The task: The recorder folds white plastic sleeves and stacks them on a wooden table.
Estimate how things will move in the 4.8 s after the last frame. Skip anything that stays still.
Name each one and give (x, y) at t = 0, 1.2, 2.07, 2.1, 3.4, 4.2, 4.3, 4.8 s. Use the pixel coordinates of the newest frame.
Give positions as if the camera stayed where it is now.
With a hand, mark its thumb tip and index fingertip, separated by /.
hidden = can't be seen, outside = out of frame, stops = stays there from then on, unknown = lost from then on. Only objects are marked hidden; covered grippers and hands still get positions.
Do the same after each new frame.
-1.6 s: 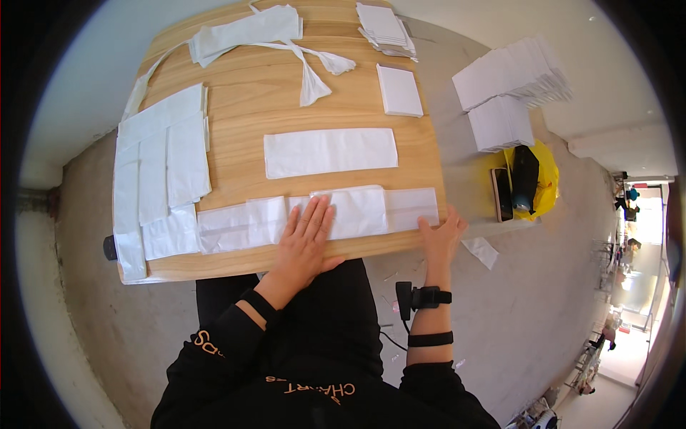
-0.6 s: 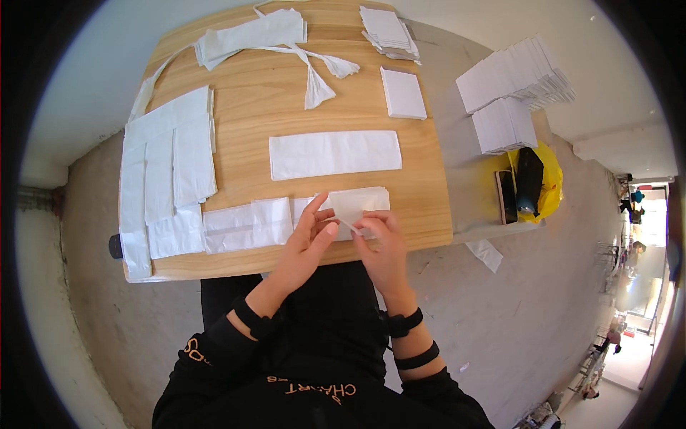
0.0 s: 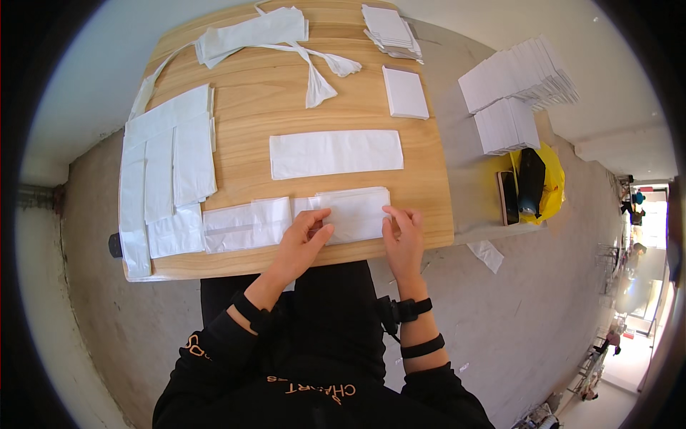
white plastic sleeve: (279, 222) (279, 222) (271, 221) (270, 221) (310, 231) (321, 204) (322, 206) (318, 215)
left hand: (329, 228)/(329, 213) (353, 260)/(343, 209) (218, 227)/(207, 209) (217, 226)/(207, 210) (305, 248)/(284, 207) (273, 253)/(265, 242) (274, 254)/(266, 243) (279, 270)/(271, 250)
right hand: (384, 223)/(387, 212) (356, 215)/(363, 194) unknown

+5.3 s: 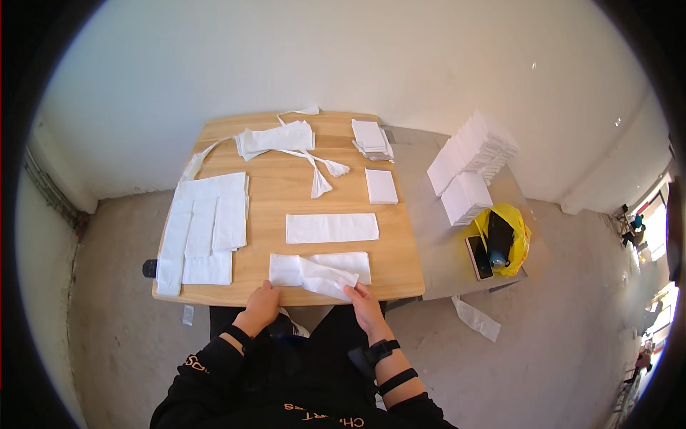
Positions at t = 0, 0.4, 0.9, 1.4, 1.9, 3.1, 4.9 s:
white plastic sleeve: (317, 273) (317, 273) (319, 277) (343, 258) (359, 278) stops
left hand: (275, 306)/(276, 297) (281, 310)/(276, 300) (289, 303)/(277, 288) (302, 287)/(278, 255) (305, 290)/(306, 281) stops
right hand: (346, 287)/(341, 281) (347, 288)/(342, 282) (351, 286)/(347, 283) (385, 245)/(377, 237) (421, 265)/(418, 265) (339, 279)/(333, 267) (363, 271)/(371, 258)

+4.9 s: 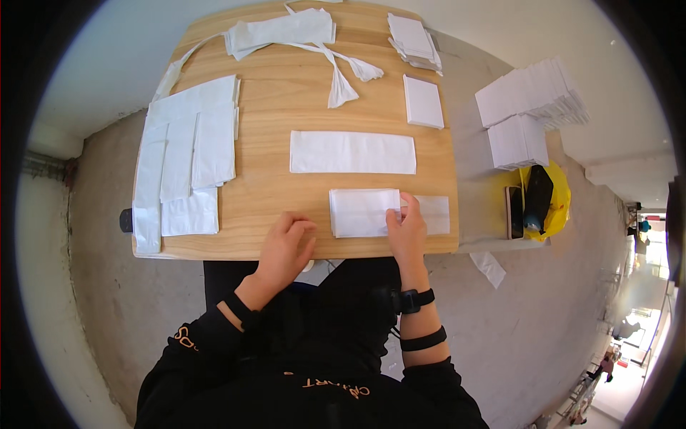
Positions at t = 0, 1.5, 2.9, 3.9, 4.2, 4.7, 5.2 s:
left hand: (313, 242)/(313, 227) (344, 237)/(346, 189) unknown
right hand: (387, 211)/(399, 196) (394, 232)/(397, 188) (403, 197)/(407, 187) (413, 175)/(412, 169) (394, 175)/(397, 162) (410, 173)/(411, 172) (415, 169)/(414, 164)

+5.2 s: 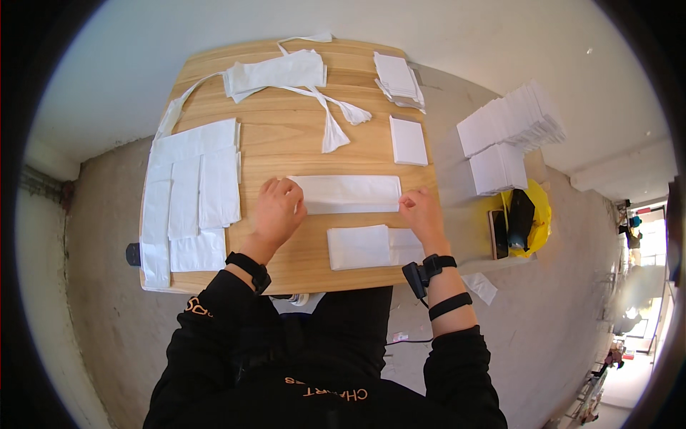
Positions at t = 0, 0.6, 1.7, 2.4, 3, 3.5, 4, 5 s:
white plastic sleeve: (345, 193) (334, 193) (308, 214) (314, 225) (316, 226) (316, 226) (319, 225) (326, 233)
left hand: (299, 203)/(298, 201) (368, 205)/(363, 191) (330, 230)/(328, 227) (344, 247)/(340, 242) (339, 247)/(337, 246) (334, 247)/(333, 247) (326, 239)/(328, 241) (327, 241)/(324, 238)
right hand: (402, 204)/(401, 200) (387, 199)/(389, 197) (352, 228)/(355, 222) (350, 247)/(352, 241) (353, 251)/(355, 245) (356, 251)/(358, 245) (367, 246)/(370, 240) (369, 246)/(373, 240)

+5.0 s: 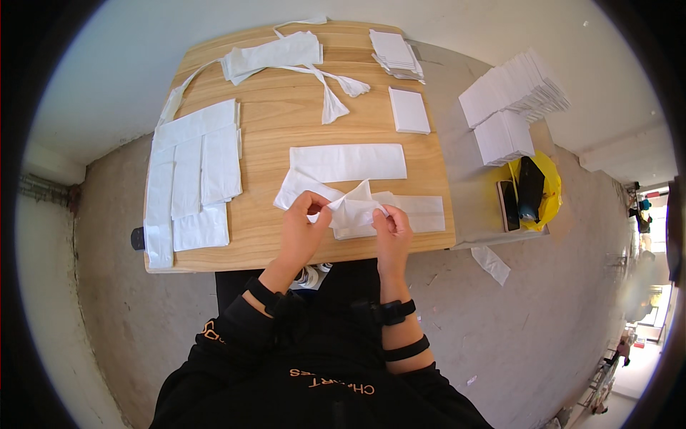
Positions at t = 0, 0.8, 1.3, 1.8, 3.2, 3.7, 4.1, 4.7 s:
white plastic sleeve: (327, 199) (344, 206) (341, 212) (340, 213) (316, 216) (313, 217) stops
left hand: (328, 209)/(326, 206) (290, 198)/(294, 198) (288, 209)/(290, 212) (288, 210)/(289, 211) (239, 229)/(240, 228) (311, 258)/(307, 214) (321, 274)/(307, 225) (317, 275)/(305, 226)
right hand: (373, 213)/(377, 207) (402, 222)/(404, 213) (395, 232)/(402, 213) (412, 232)/(417, 228) (392, 221)/(401, 210) (392, 221)/(401, 208) (390, 221)/(401, 207) (397, 222)/(397, 213)

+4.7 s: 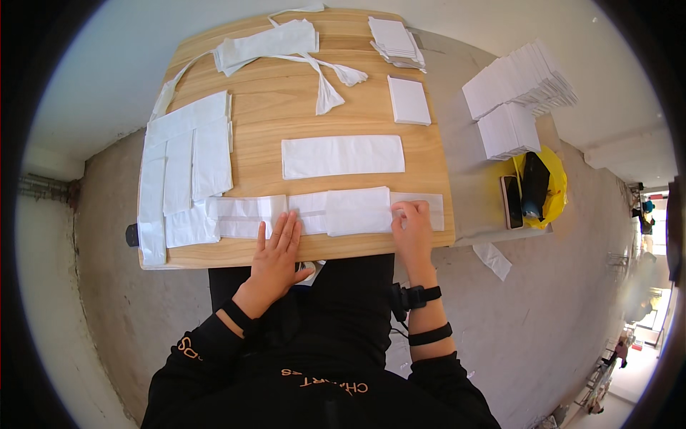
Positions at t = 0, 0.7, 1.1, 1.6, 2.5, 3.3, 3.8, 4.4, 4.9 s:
white plastic sleeve: (417, 209) (417, 209) (417, 209) (417, 209) (417, 209) (417, 208) (419, 199) (381, 201) (364, 206)
left hand: (310, 272)/(297, 221) (307, 271)/(297, 221) (309, 270)/(297, 221) (366, 256)/(360, 204) (366, 258)/(361, 203) (372, 249)/(374, 197) (379, 233)/(383, 183) (356, 194)/(358, 186) (339, 210)/(344, 201)
right hand: (395, 218)/(395, 208) (386, 218)/(397, 202) (386, 220)/(386, 200) (384, 219)/(387, 198) (422, 212)/(452, 199) (431, 199)/(430, 203) (434, 188)/(431, 187) (390, 200)/(393, 194) (357, 227)/(365, 206)

